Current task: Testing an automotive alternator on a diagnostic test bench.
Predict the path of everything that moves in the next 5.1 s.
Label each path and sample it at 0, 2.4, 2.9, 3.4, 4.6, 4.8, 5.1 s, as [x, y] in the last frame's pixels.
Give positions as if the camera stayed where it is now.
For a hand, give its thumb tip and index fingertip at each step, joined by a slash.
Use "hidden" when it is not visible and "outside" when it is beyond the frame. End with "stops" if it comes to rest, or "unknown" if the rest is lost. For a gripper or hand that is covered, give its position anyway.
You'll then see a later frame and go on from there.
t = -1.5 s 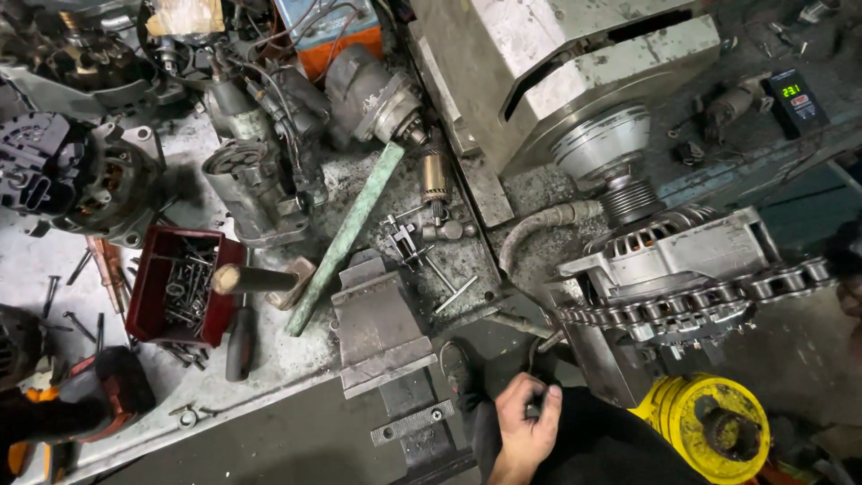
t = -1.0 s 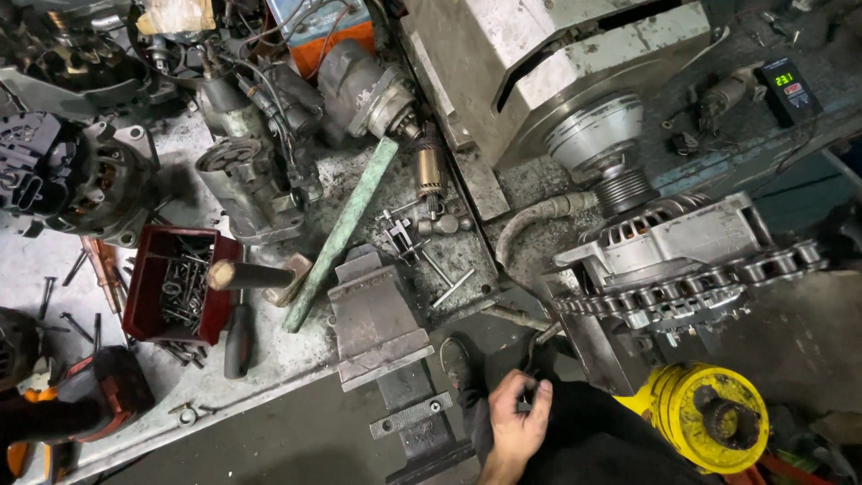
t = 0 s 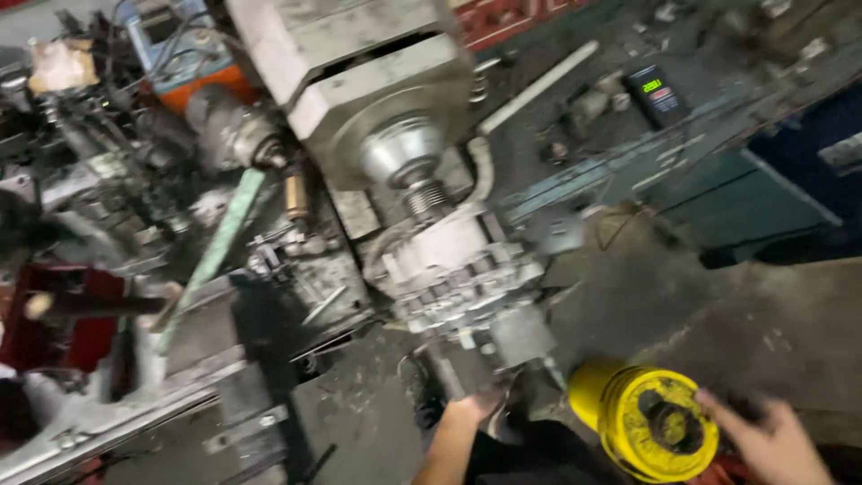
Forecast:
metal lever handle: hidden [494, 380] [505, 385] [486, 401] hidden hidden hidden
left hand: [479, 353]/[499, 354] [470, 347]/[477, 361] [479, 348]/[493, 357] [482, 375]/[491, 376] [487, 395]/[475, 379] [462, 383]/[451, 370] [414, 320]/[398, 311]

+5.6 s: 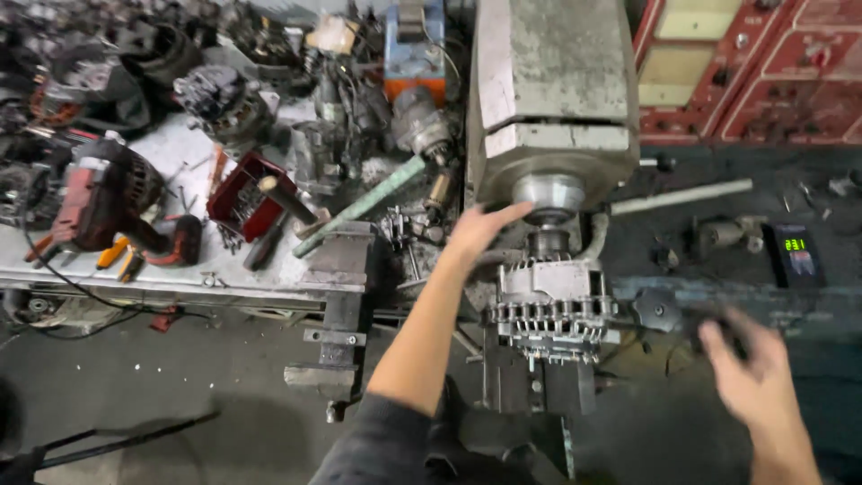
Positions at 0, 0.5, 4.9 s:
left hand: [524, 210]/[506, 207] [614, 201]/[571, 183] unknown
right hand: [705, 335]/[704, 320] [719, 465]/[726, 465] [759, 230]/[775, 196]

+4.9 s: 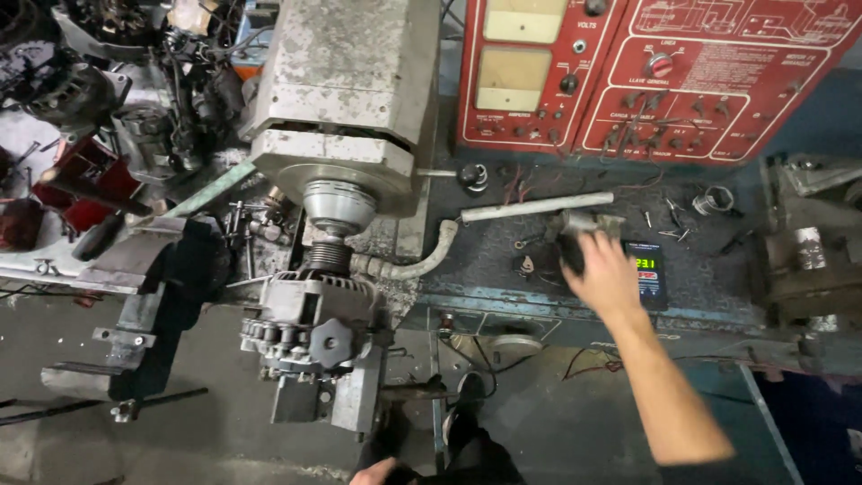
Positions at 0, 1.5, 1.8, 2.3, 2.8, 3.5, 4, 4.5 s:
silver alternator: [312, 317] [312, 317] [312, 317] [312, 317] [309, 343] [298, 349] [293, 347] [287, 356]
black star knob: [330, 342] [263, 452] outside outside outside outside outside outside
right hand: [565, 271]/[583, 237] [305, 429]/[365, 397] outside [451, 387]/[471, 384] [434, 352]/[451, 357] [438, 357]/[440, 370] [421, 377]/[429, 370] [259, 435]/[283, 402]

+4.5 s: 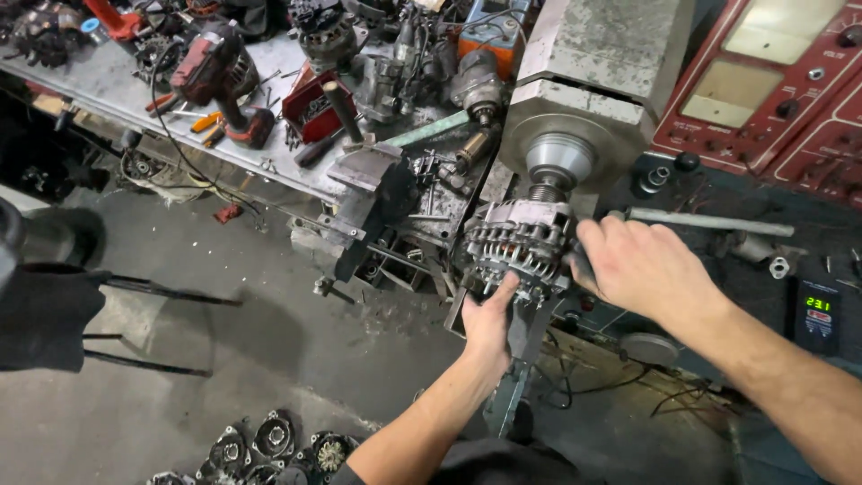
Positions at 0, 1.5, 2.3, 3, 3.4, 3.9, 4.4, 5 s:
silver alternator: [521, 247] [536, 249] [536, 250] [539, 254] [538, 244] stops
black star knob: [587, 256] [605, 250] [607, 252] [610, 255] [606, 238] [612, 230] [630, 236] [631, 239]
metal lever handle: hidden [478, 341] [492, 356] [461, 328] [484, 347] [491, 356] [495, 366] hidden
left hand: [514, 273]/[498, 265] [460, 333]/[458, 326] [496, 358]/[482, 355] [459, 322]/[447, 313] [483, 333]/[489, 337] [490, 337]/[494, 335] [486, 341]/[495, 346] [444, 347]/[444, 351]
right hand: [573, 260]/[599, 239] [597, 244]/[625, 238] [597, 241]/[626, 238] [600, 243]/[630, 241] [602, 230]/[635, 234] [608, 221]/[639, 229] [610, 264]/[622, 207] [599, 250]/[649, 233]

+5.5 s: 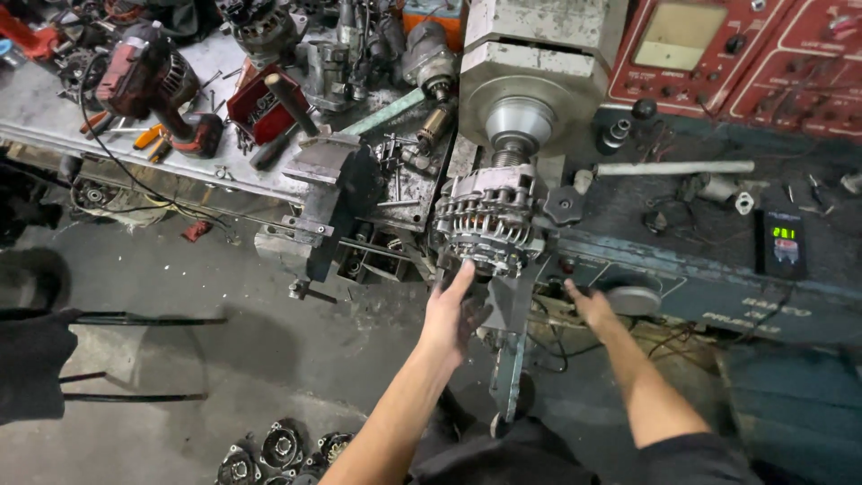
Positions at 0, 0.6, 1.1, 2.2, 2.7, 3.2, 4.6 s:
black star knob: [564, 205] [564, 205] [564, 205] [562, 221] [552, 214] [544, 214] [567, 215]
left hand: [467, 265]/[469, 264] [470, 253]/[472, 255] [483, 252]/[482, 251] [444, 360]/[455, 371] [468, 327]/[488, 333] [470, 326]/[476, 328] [496, 345]/[479, 334]
right hand: [567, 280]/[595, 290] [575, 278]/[561, 283] [597, 227]/[594, 191] [552, 224]/[582, 201] [547, 220]/[573, 194] [546, 220]/[572, 203] [555, 221]/[580, 188]

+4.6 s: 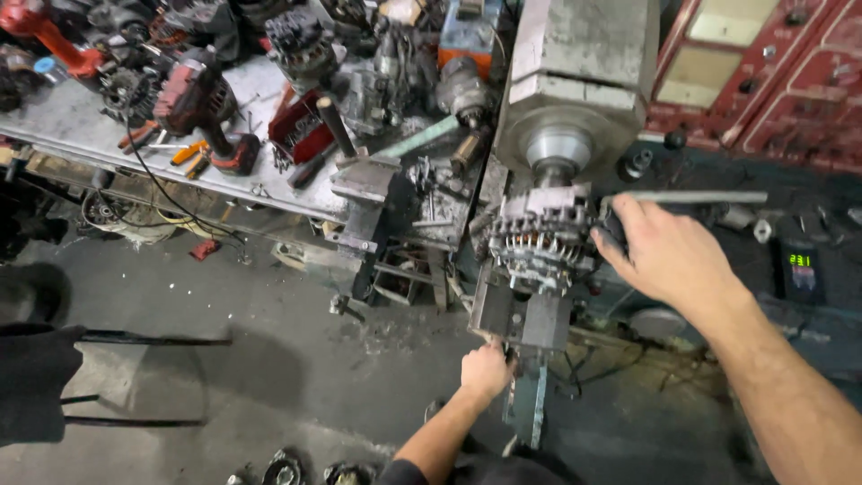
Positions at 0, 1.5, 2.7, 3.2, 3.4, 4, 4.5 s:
black star knob: [614, 229] [615, 227] [619, 225] [623, 217] [627, 217] [621, 209] [633, 217]
metal lever handle: [501, 353] [501, 348] [494, 345] [487, 334] [486, 334] [504, 350] [509, 350]
left hand: [516, 360]/[498, 348] [504, 352]/[494, 351] [483, 327]/[483, 328] [475, 316]/[475, 316] [470, 321]/[469, 320] [501, 332]/[508, 335] [478, 368]/[481, 374]
right hand: [597, 236]/[620, 205] [599, 237]/[622, 208] [616, 245]/[627, 197] [621, 241]/[632, 197] [621, 239]/[634, 199] [606, 228]/[642, 205] [634, 254]/[615, 198]

